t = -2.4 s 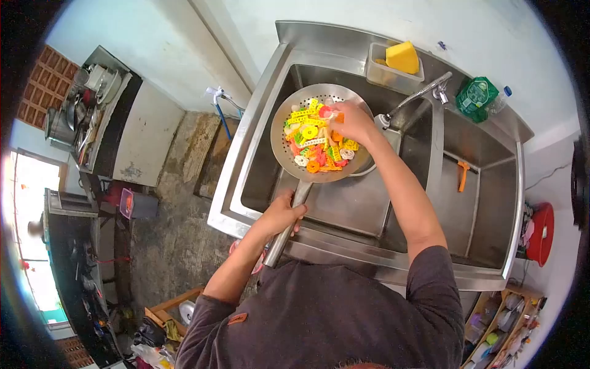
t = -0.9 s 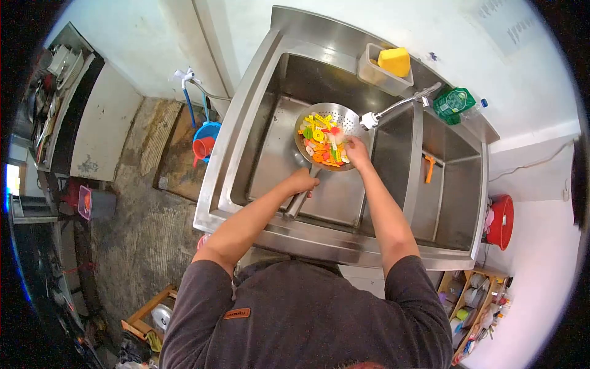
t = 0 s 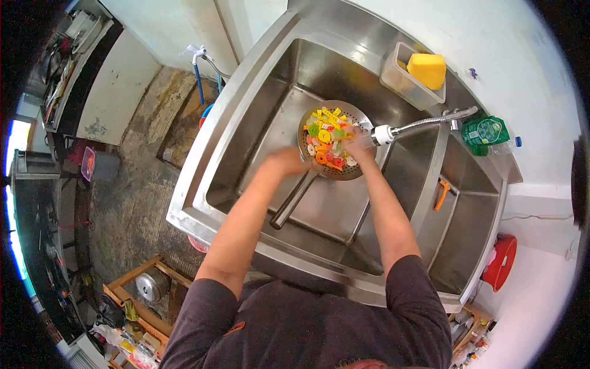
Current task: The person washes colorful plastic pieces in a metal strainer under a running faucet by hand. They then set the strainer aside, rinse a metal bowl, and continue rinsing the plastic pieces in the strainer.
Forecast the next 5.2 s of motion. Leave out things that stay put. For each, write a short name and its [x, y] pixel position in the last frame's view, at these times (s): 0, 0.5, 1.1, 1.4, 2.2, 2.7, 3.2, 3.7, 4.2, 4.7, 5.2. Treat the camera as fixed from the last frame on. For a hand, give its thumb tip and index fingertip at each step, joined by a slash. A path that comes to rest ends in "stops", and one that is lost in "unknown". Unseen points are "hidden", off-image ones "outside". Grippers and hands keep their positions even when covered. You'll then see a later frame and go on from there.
metal strainer with long handle: [336, 140] [333, 133] [328, 133] stops
left hand: [313, 164]/[297, 156] [311, 138]/[293, 131] [308, 136]/[293, 129] [309, 136]/[293, 132] stops
right hand: [337, 141]/[349, 128] [340, 142]/[346, 126] [341, 139]/[344, 129] [344, 127]/[345, 130] [361, 128]/[349, 132] [337, 149]/[346, 131] [342, 133]/[349, 130] [336, 155]/[345, 132] [345, 164]/[348, 158] [335, 140]/[344, 139] [325, 137]/[323, 118]

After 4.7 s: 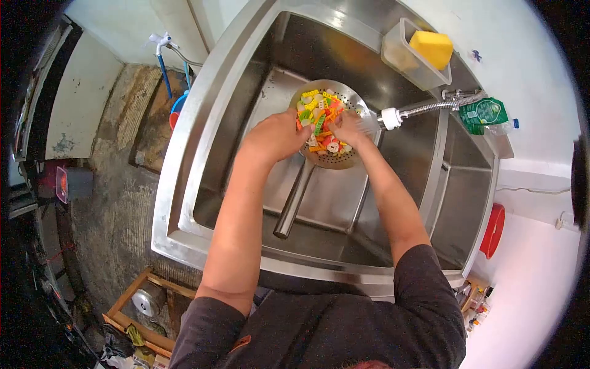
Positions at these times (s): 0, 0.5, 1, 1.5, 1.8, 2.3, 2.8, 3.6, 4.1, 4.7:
right hand: [329, 125]/[338, 123] [316, 122]/[313, 101] [316, 135]/[318, 110] [340, 115]/[345, 106] [340, 111]/[351, 111] [346, 108]/[351, 112] [321, 105]/[326, 94] [318, 122]/[321, 103] [326, 116]/[330, 111] [337, 116]/[334, 121]

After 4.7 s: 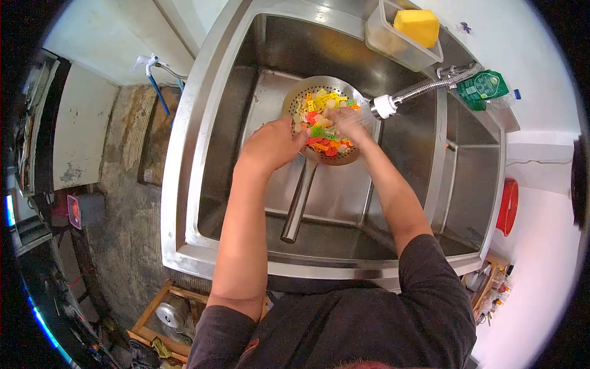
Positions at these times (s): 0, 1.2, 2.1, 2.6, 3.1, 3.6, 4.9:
right hand: [331, 111]/[330, 116] [322, 130]/[318, 111] [325, 111]/[337, 99] [342, 109]/[335, 108] [342, 111]/[338, 109] [329, 104]/[335, 94] [319, 112]/[319, 99]

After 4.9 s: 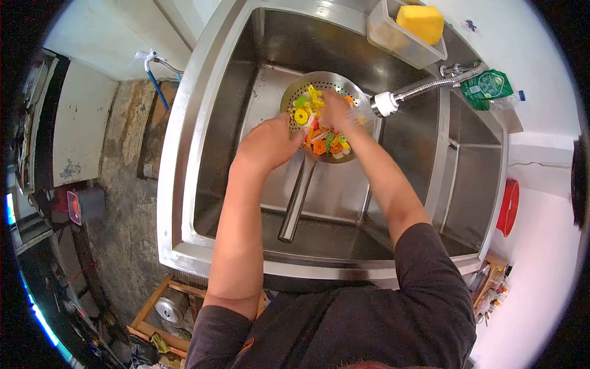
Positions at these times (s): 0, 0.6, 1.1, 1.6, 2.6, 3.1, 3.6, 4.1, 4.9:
pile of colorful plastic pieces: [320, 123] [317, 116] [322, 116] [321, 116] [318, 113] stops
right hand: [319, 108]/[319, 95] [321, 121]/[333, 102] [341, 106]/[338, 104] [340, 107]/[338, 111] [335, 140]/[341, 111] [332, 129]/[340, 119] [328, 119]/[330, 116] [346, 104]/[340, 103] [343, 101]/[337, 104]

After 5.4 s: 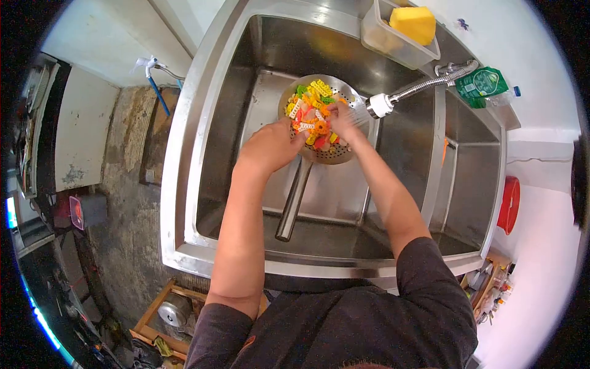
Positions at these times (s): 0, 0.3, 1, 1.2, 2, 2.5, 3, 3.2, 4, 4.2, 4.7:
right hand: [332, 107]/[331, 108] [307, 105]/[322, 83] [300, 113]/[302, 103] [328, 107]/[330, 100] [329, 107]/[331, 101] [349, 102]/[338, 101] [342, 97]/[333, 102] [336, 97]/[334, 105] [341, 109]/[336, 106] [336, 108]/[333, 108] [332, 111]/[334, 109]

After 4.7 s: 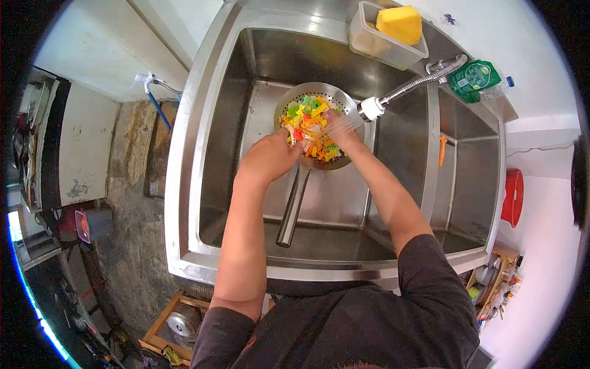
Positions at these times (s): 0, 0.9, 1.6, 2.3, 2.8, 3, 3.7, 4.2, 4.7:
pile of colorful plastic pieces: [311, 128] [311, 128] [317, 124] [326, 122] [320, 125] [317, 122] [316, 127] stops
left hand: [302, 143]/[282, 140] [303, 143]/[283, 138] [304, 144]/[284, 139] [298, 140]/[278, 135] [299, 141]/[279, 136] [298, 140]/[279, 140] [300, 141]/[280, 137] [303, 142]/[281, 138] [318, 173]/[302, 169]
right hand: [327, 117]/[329, 115] [317, 123]/[310, 109] [297, 136]/[292, 118] [302, 143]/[298, 129] [312, 142]/[318, 117] [309, 147]/[313, 119] [329, 113]/[325, 116] [327, 130]/[339, 116] [328, 126]/[329, 120]

